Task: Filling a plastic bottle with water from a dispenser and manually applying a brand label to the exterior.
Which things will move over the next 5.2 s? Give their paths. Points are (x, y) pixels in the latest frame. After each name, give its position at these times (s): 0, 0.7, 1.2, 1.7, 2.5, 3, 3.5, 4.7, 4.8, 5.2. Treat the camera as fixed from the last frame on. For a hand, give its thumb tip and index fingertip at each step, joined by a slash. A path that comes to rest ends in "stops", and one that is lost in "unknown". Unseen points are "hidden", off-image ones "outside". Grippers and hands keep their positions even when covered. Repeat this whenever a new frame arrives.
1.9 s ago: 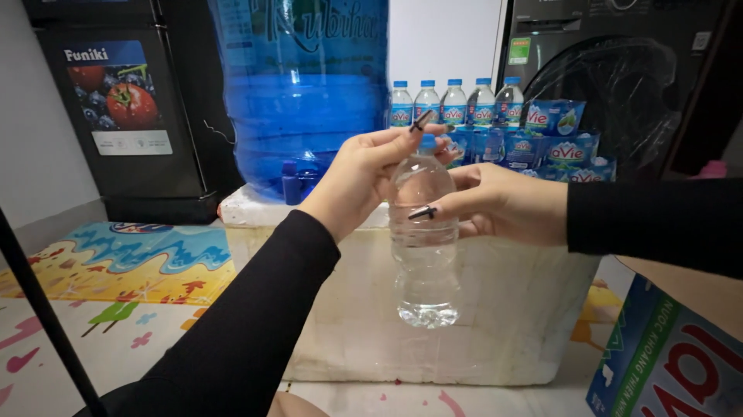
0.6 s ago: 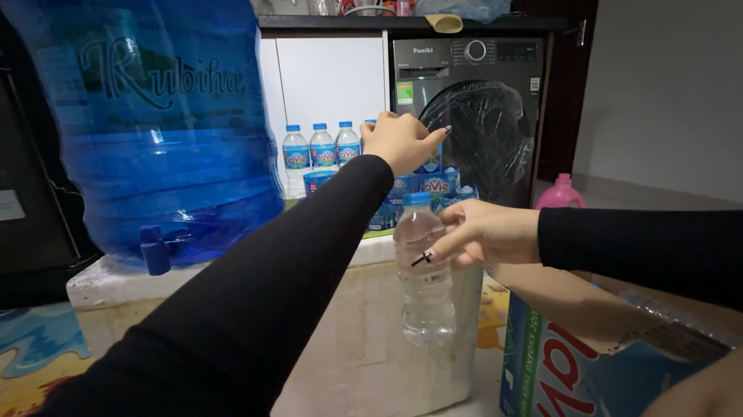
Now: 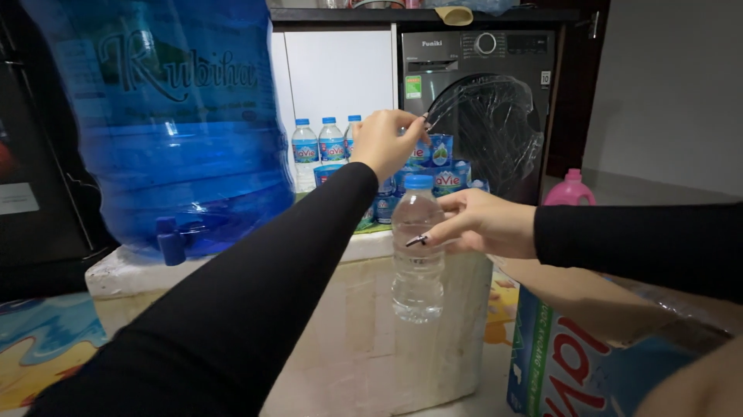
clear plastic water bottle with blue cap: (418, 250) (410, 252) (402, 219) (383, 223) (372, 241) (376, 243) (369, 261) (350, 255) stops
blue LaVie brand label: (433, 151) (433, 149) (377, 137) (287, 192) (299, 234) (312, 255) (304, 258) (291, 250) (291, 252) (285, 258)
left hand: (422, 118)/(426, 143) (434, 129)/(432, 156) (352, 132)/(353, 120) (260, 227)/(258, 185) (227, 219)/(288, 194) (284, 232)/(301, 227) (290, 240)/(298, 228) (272, 234)/(261, 240) (268, 236)/(260, 242) (265, 240)/(257, 247)
right hand: (422, 245)/(414, 221) (414, 244)/(407, 220) (405, 194)/(403, 193) (382, 181)/(361, 191) (369, 207)/(335, 192) (375, 222)/(340, 198) (360, 242)/(343, 239) (343, 208)/(343, 223) (350, 207)/(351, 215) (342, 209)/(343, 212)

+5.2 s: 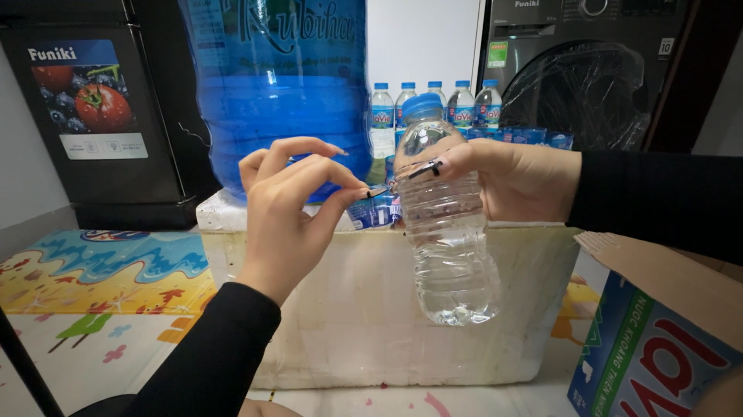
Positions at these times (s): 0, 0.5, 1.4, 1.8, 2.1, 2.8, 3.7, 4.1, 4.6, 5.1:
clear plastic water bottle with blue cap: (443, 213) (446, 211) (451, 203) (452, 202) (452, 202) (455, 199) (456, 242) (451, 240) (451, 237) (451, 232)
blue LaVie brand label: (375, 208) (376, 206) (378, 200) (377, 199) (376, 201) (380, 202) (376, 241) (374, 238) (376, 223) (381, 219)
left hand: (366, 185)/(360, 191) (361, 186)/(356, 193) (357, 181)/(356, 186) (358, 183)/(356, 188) (357, 183)/(355, 189) (361, 186)/(355, 187) (378, 217)/(381, 211) (376, 213)/(381, 210) (367, 201)/(378, 195) (376, 200)/(374, 200)
right hand: (443, 164)/(440, 168) (450, 159)/(420, 165) (455, 145)/(421, 160) (455, 143)/(425, 166) (456, 144)/(425, 158) (464, 148)/(421, 154) (457, 233)/(410, 218) (456, 230)/(428, 219) (452, 231)/(421, 218) (447, 206)/(426, 207)

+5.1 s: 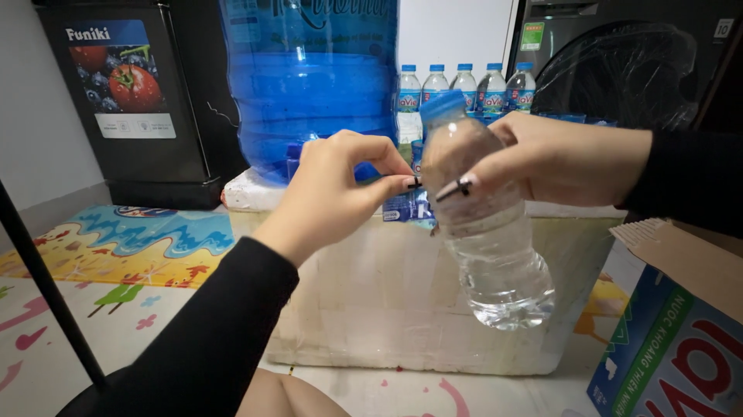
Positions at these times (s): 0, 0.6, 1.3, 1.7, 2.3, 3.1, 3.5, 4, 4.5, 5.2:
clear plastic water bottle with blue cap: (481, 217) (495, 196) (493, 181) (494, 176) (474, 180) (389, 186) (394, 197) (417, 205) (397, 192) (396, 186)
blue LaVie brand label: (407, 202) (415, 188) (407, 181) (390, 178) (411, 215) (447, 216) (455, 199) (483, 206) (443, 187) (434, 168)
left hand: (403, 182)/(401, 182) (400, 173)/(397, 172) (380, 162)/(377, 159) (332, 156)/(325, 159) (293, 171)/(310, 179) (372, 173)/(406, 178) (355, 172)/(399, 188) (415, 196)/(411, 189) (363, 175)/(400, 183) (353, 171)/(408, 175)
right hand: (479, 189)/(454, 191) (496, 118)/(453, 146) (499, 124)/(469, 149) (499, 117)/(448, 131) (486, 131)/(459, 143) (445, 144)/(435, 183) (449, 164)/(440, 134) (460, 177)/(462, 157) (463, 172)/(460, 156) (454, 157)/(451, 147)

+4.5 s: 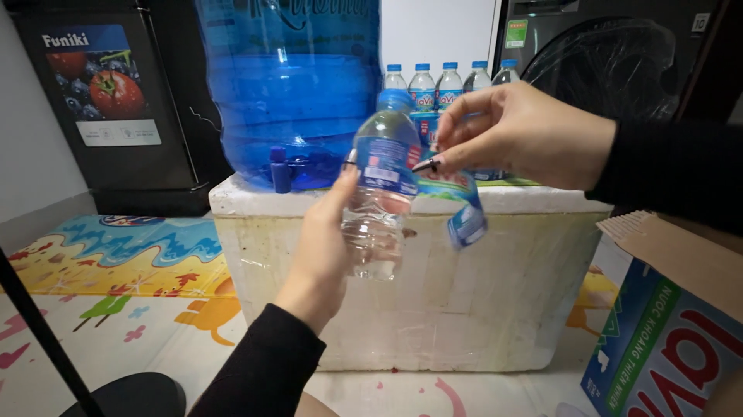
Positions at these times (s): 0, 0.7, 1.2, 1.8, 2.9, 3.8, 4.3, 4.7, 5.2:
clear plastic water bottle with blue cap: (382, 188) (381, 182) (375, 192) (406, 186) (407, 197) (382, 188) (377, 203) (383, 206) (387, 206)
blue LaVie brand label: (427, 182) (416, 164) (417, 175) (428, 162) (417, 192) (390, 176) (380, 177) (387, 179) (390, 174)
left hand: (347, 172)/(386, 180) (337, 168)/(392, 171) (334, 175)/(389, 183) (379, 185)/(450, 176) (420, 232)/(417, 221) (398, 201)/(399, 212) (339, 199)/(403, 193) (328, 202)/(419, 198) (327, 200)/(416, 202)
right hand: (445, 166)/(443, 150) (435, 151)/(432, 142) (452, 171)/(452, 182) (463, 169)/(424, 131) (433, 182)/(422, 176) (448, 198)/(434, 176) (437, 183)/(436, 183) (435, 179)/(436, 185) (430, 176)/(431, 190)

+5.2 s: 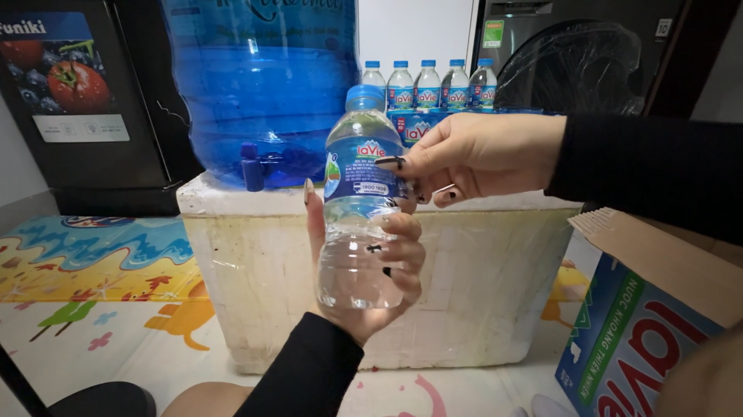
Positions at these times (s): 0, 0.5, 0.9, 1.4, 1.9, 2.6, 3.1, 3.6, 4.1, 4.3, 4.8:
clear plastic water bottle with blue cap: (363, 203) (365, 205) (404, 192) (402, 205) (395, 200) (397, 204) (394, 208) (393, 209) (389, 216) stops
blue LaVie brand label: (366, 170) (369, 175) (406, 178) (399, 189) (392, 183) (395, 184) (392, 190) (392, 189) (385, 195) stops
left hand: (302, 197)/(392, 198) (308, 200)/(385, 204) (347, 181)/(425, 196) (406, 206)/(423, 207) (418, 199)/(415, 206) (418, 202)/(414, 207) (408, 174)/(416, 199) (420, 202)/(420, 199) (423, 214)/(416, 211) (421, 221)/(415, 213) (423, 214)/(415, 214)
right hand: (406, 172)/(407, 186) (387, 166)/(372, 152) (419, 167)/(399, 157) (410, 173)/(402, 180) (395, 185)/(406, 177) (402, 161)/(423, 181) (408, 172)/(421, 182) (400, 169)/(426, 185) (405, 187)/(399, 174) (384, 201)/(409, 192) (396, 176)/(412, 198)

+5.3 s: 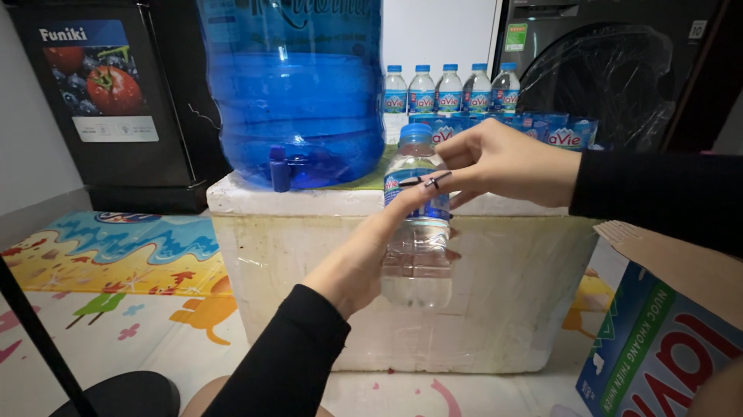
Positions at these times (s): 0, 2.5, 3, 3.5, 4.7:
blue LaVie brand label: (416, 195) (426, 214) (427, 213) (422, 205) (423, 188)
right hand: (427, 189)/(424, 180) (439, 200)/(418, 171) (441, 202)/(419, 170) (434, 189)/(421, 173) (435, 168)/(428, 177)

